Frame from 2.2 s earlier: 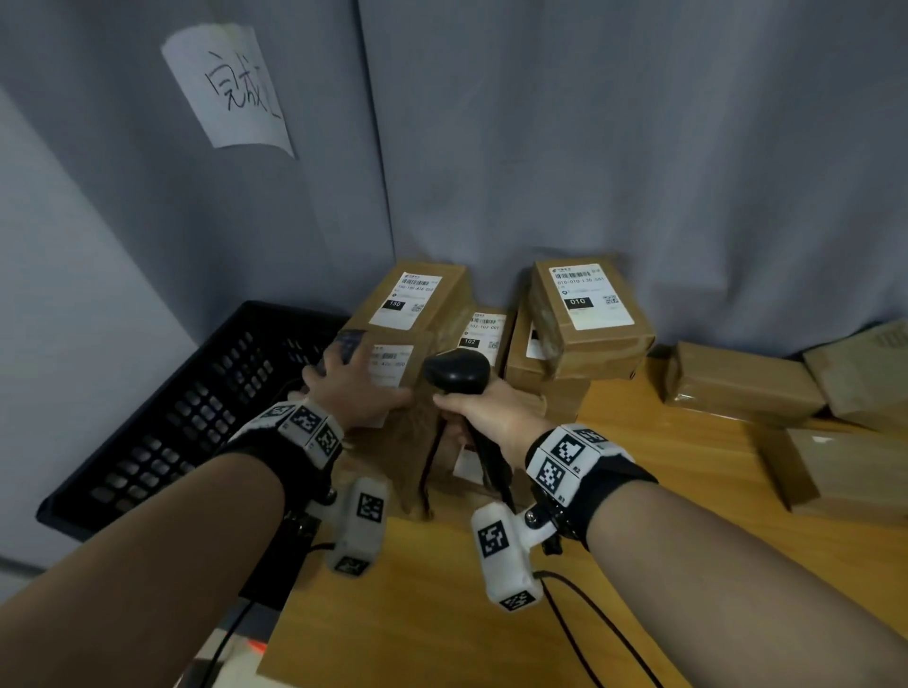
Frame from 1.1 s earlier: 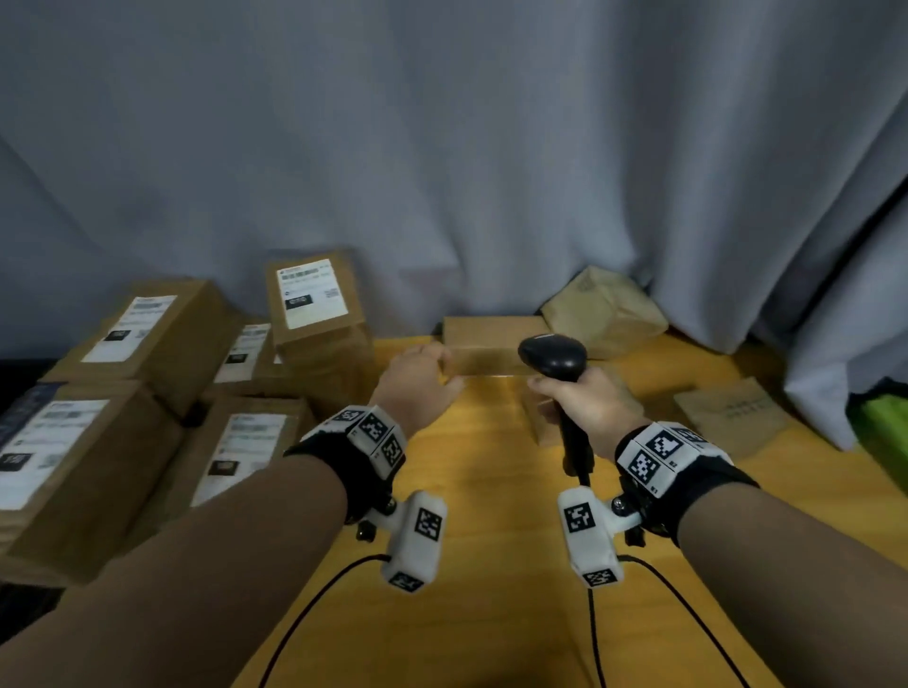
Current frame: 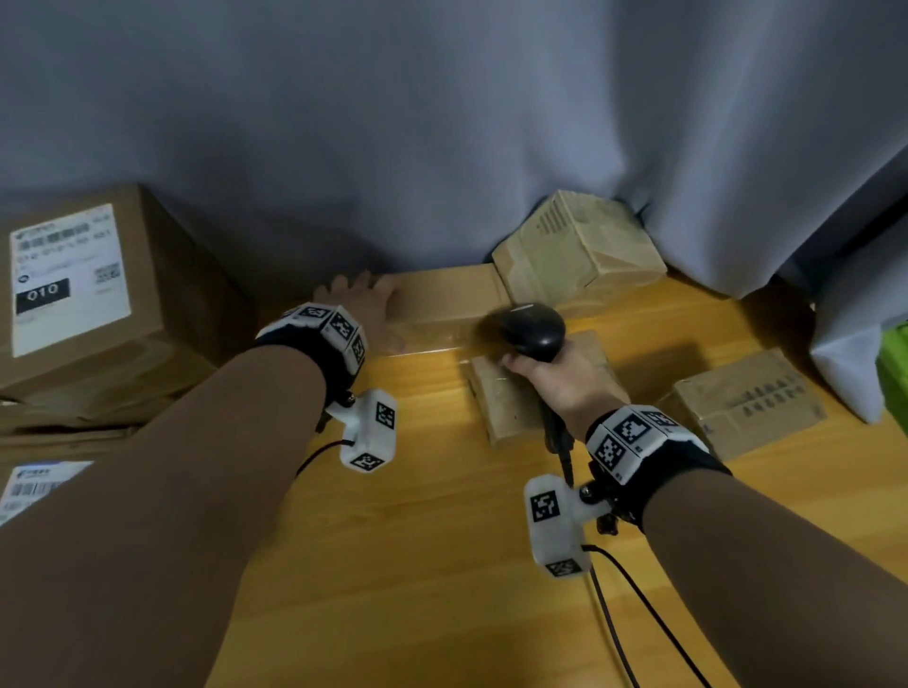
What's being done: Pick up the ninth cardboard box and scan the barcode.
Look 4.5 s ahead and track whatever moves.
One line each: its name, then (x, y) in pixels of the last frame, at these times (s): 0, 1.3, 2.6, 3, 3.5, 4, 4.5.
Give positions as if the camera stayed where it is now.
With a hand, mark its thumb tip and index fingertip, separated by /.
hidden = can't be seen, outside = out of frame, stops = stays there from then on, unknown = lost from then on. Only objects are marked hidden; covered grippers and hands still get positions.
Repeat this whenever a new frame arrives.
black handheld barcode scanner: (539, 349) (674, 330) (609, 348) (634, 283) (572, 288) (586, 298) (578, 291)
long cardboard box labeled 150: (437, 305) (482, 370) (471, 399) (400, 347) stops
left hand: (406, 349)/(394, 283) (305, 336)/(398, 385) (486, 429)/(414, 343) (411, 356)/(360, 321) (391, 355)/(336, 327) (394, 349)/(340, 344) (367, 350)/(305, 328)
right hand: (504, 353)/(520, 346) (601, 343)/(623, 307) (531, 359)/(537, 336) (544, 273)/(542, 295) (477, 284)/(508, 326) (489, 296)/(522, 334) (488, 309)/(505, 322)

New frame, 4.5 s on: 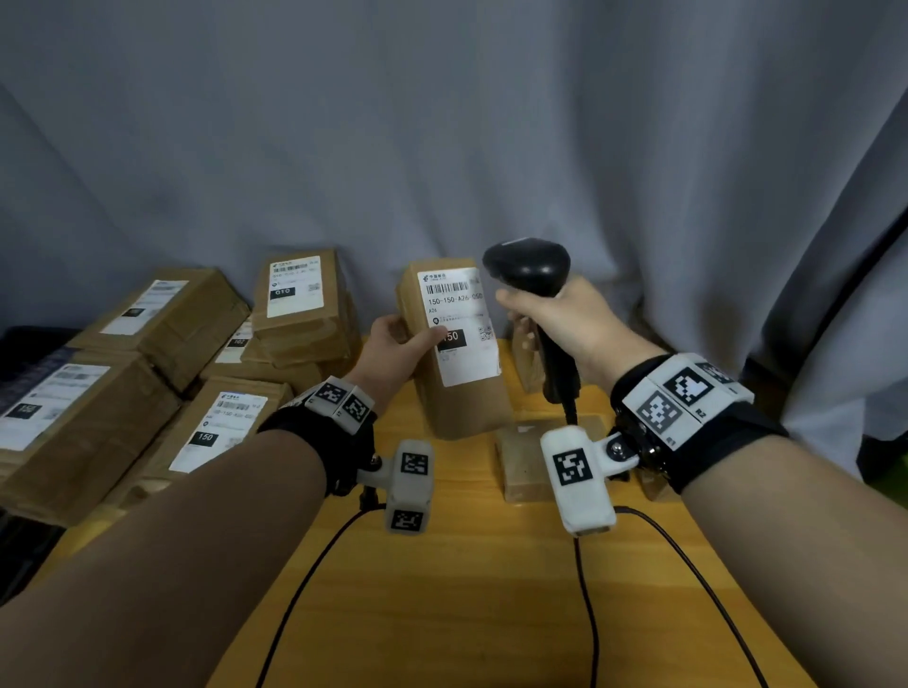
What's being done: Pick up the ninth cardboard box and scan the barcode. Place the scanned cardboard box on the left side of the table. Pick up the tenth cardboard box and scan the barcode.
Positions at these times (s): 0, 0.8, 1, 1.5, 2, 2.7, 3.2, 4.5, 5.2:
black handheld barcode scanner: (536, 291) (271, 289) (266, 296) (290, 303) (286, 316) (592, 385) (623, 455) (578, 365) (596, 368)
long cardboard box labeled 150: (454, 346) (188, 275) (155, 290) (213, 318) (208, 301) (210, 330) stops
cardboard box labeled 122: (528, 458) (528, 458) (528, 458) (528, 458) (528, 458) (528, 458) (528, 458) (486, 366) (491, 367)
left hand: (443, 326)/(412, 318) (152, 299)/(156, 279) (121, 303)/(127, 296) (170, 326)/(174, 324) (193, 305)/(202, 294) (421, 348)/(426, 346) (500, 444)/(497, 451) (430, 358)/(427, 338) (454, 351)/(444, 339)
right hand: (499, 293)/(506, 302) (233, 300)/(242, 289) (230, 305)/(249, 296) (268, 310)/(271, 302) (252, 324)/(278, 311) (559, 396)/(572, 395) (596, 461)/(605, 454) (539, 376)/(550, 373) (557, 351)/(562, 355)

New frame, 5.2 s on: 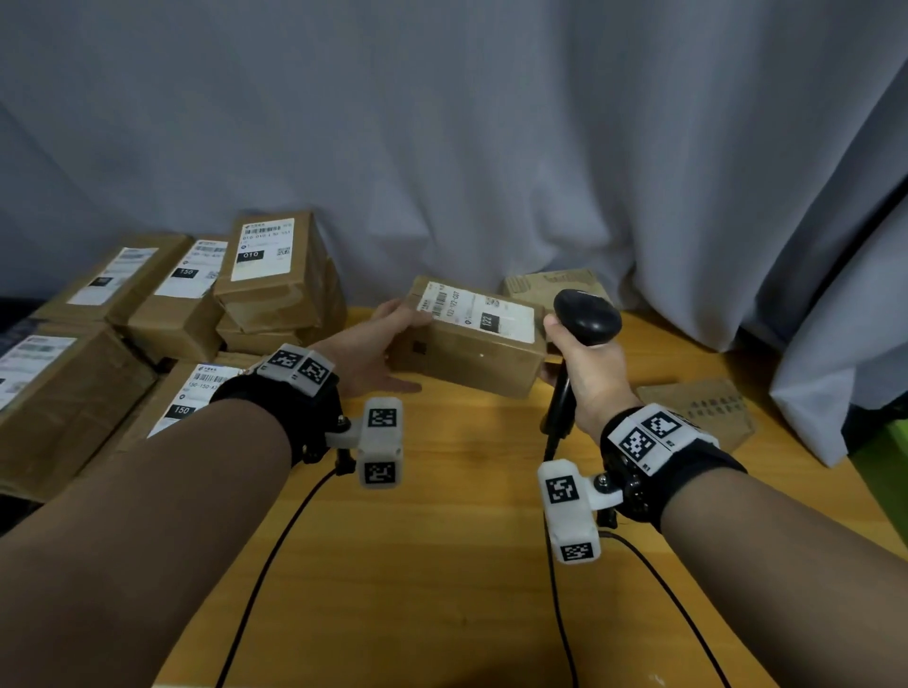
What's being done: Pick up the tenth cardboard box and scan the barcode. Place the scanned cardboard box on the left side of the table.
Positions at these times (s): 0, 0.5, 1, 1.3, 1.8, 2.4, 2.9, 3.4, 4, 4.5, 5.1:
black handheld barcode scanner: (582, 338) (538, 338) (549, 335) (540, 296) (534, 289) (524, 271) (511, 261) (367, 235) (233, 257) (233, 273) (455, 314)
cardboard box labeled 122: (471, 336) (460, 333) (460, 320) (430, 323) (448, 316) (444, 324) (435, 326) (272, 225) (181, 262) (188, 255) (184, 251)
left hand: (433, 320)/(425, 308) (436, 308)/(426, 315) (453, 356)/(440, 349) (426, 354)/(407, 350) (439, 349)/(425, 343) (435, 357)/(419, 353) (426, 355)/(412, 353) (222, 257)/(230, 259) (112, 262)/(111, 262) (128, 264)/(154, 283) (322, 310)/(328, 322)
right hand: (541, 319)/(547, 324) (497, 326)/(506, 327) (509, 314)/(519, 326) (507, 262)/(507, 294) (498, 272)/(505, 304) (485, 253)/(498, 285) (475, 239)/(484, 273) (336, 229)/(342, 244) (202, 250)/(216, 263) (210, 263)/(216, 274) (426, 304)/(433, 314)

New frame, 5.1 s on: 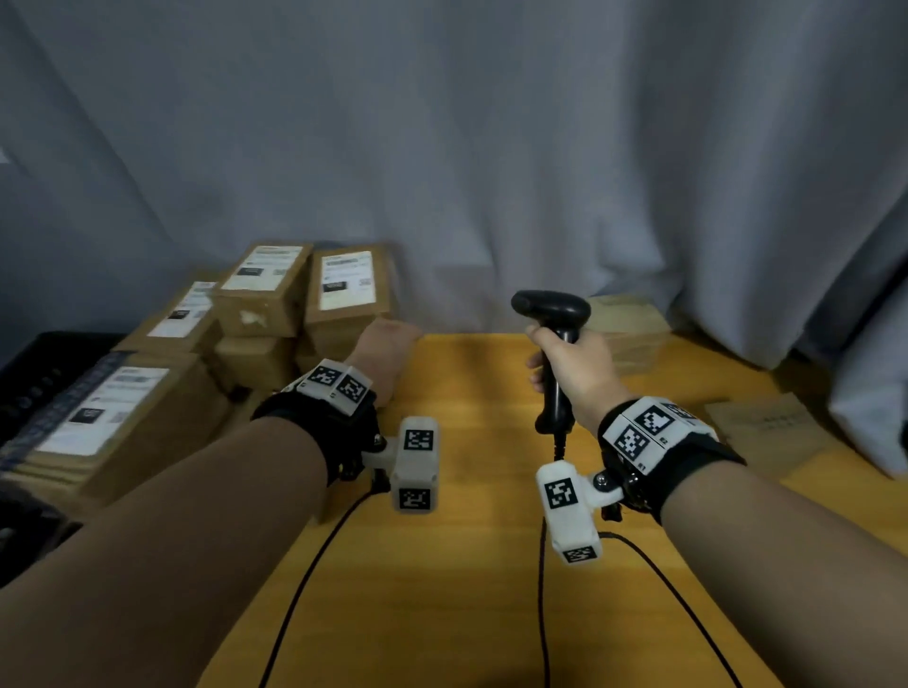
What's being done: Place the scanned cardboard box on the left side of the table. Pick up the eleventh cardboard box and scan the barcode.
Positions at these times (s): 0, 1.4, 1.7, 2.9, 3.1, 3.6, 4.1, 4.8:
black handheld barcode scanner: (556, 338) (748, 410) (723, 398) (720, 380) (717, 377) (712, 379) (724, 308) (728, 295)
small cardboard box with printed characters: (769, 431) (638, 426) (625, 403) (641, 373) (640, 359) (645, 335) (601, 347) (574, 353)
left hand: (424, 336)/(423, 348) (602, 391)/(603, 414) (588, 403)/(589, 385) (622, 336)/(619, 321) (633, 332)/(604, 310) (640, 347)/(613, 347) (608, 353)/(558, 349) (583, 360)/(533, 364)
right hand: (529, 329)/(532, 338) (720, 386)/(719, 399) (688, 387)/(695, 396) (682, 365)/(682, 378) (690, 356)/(681, 369) (682, 350)/(664, 370) (681, 294)/(691, 319) (684, 278)/(702, 312)

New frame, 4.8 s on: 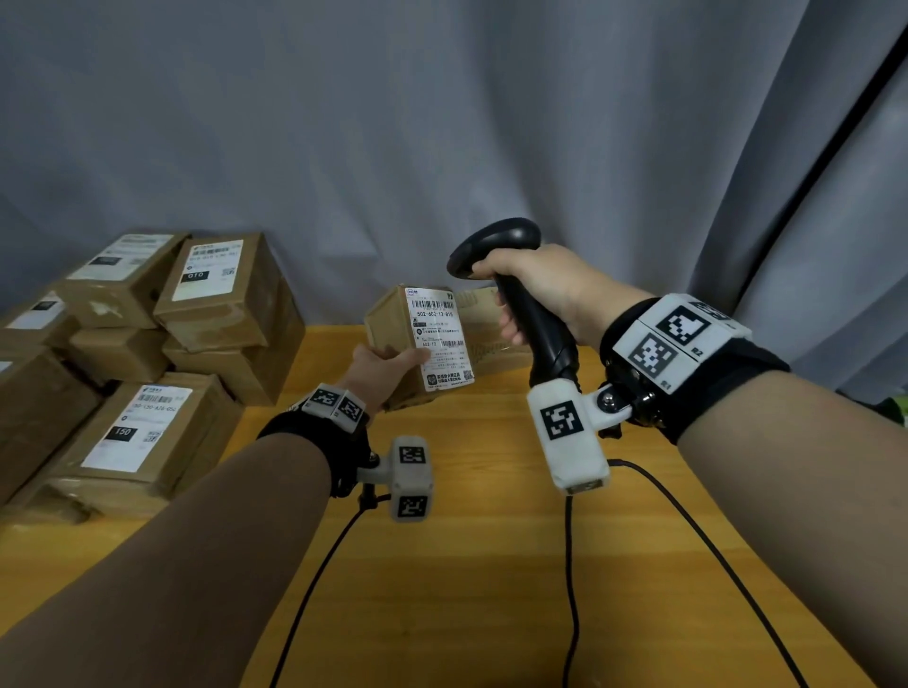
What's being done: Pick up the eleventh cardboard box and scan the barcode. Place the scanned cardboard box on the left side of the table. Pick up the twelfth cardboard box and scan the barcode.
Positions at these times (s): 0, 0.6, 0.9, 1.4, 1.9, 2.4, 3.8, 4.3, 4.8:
black handheld barcode scanner: (514, 284) (448, 308) (331, 280) (118, 250) (98, 234) (194, 230) (541, 325) (405, 347) (341, 327)
small cardboard box with printed characters: (420, 343) (386, 320) (268, 275) outside (71, 268) (59, 264) stops
pale taped cardboard box labeled 150: (491, 329) (491, 329) (491, 329) (491, 329) (491, 329) (491, 329) (477, 354) (356, 384) (302, 337)
left hand: (427, 350)/(389, 355) (356, 321)/(359, 332) (225, 293)/(230, 275) outside outside (77, 209)/(81, 206) (422, 308)/(421, 333) (289, 302)/(311, 359) (210, 318)/(215, 302)
right hand: (472, 267)/(491, 301) (407, 298)/(409, 305) (293, 271)/(303, 275) (72, 240)/(100, 252) (59, 224)/(88, 236) (155, 222)/(180, 232) (520, 314)/(526, 324) (382, 331)/(389, 345) (305, 314)/(333, 316)

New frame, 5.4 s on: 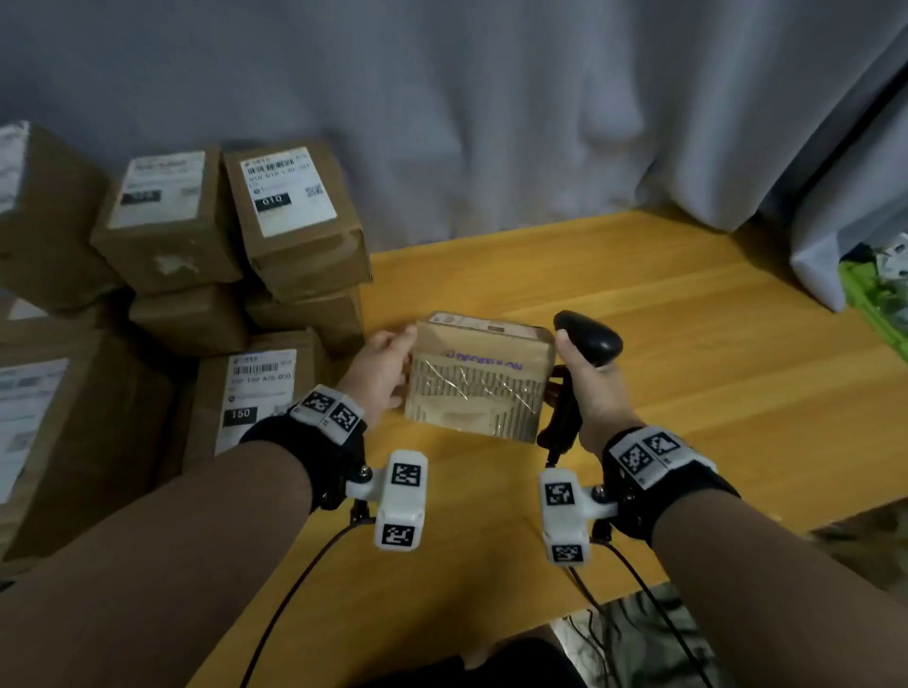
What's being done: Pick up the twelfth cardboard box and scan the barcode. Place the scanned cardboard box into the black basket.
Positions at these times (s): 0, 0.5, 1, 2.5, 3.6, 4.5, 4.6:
black handheld barcode scanner: (577, 363) (579, 356) (561, 310) (671, 324) (693, 365) hidden hidden
pale taped cardboard box labeled 150: (478, 376) (476, 367) (487, 375) (493, 380) (497, 355) (125, 34) outside
left hand: (419, 329)/(415, 340) (426, 341)/(417, 338) (419, 334)/(405, 320) (479, 362)/(450, 350) (472, 356)/(459, 362) (94, 168)/(113, 111) (38, 138)/(39, 62)
right hand: (552, 335)/(550, 345) (542, 358)/(552, 353) (522, 317)/(543, 334) (662, 326)/(662, 339) (515, 325)/(528, 336) (163, 60)/outside (113, 5)/outside

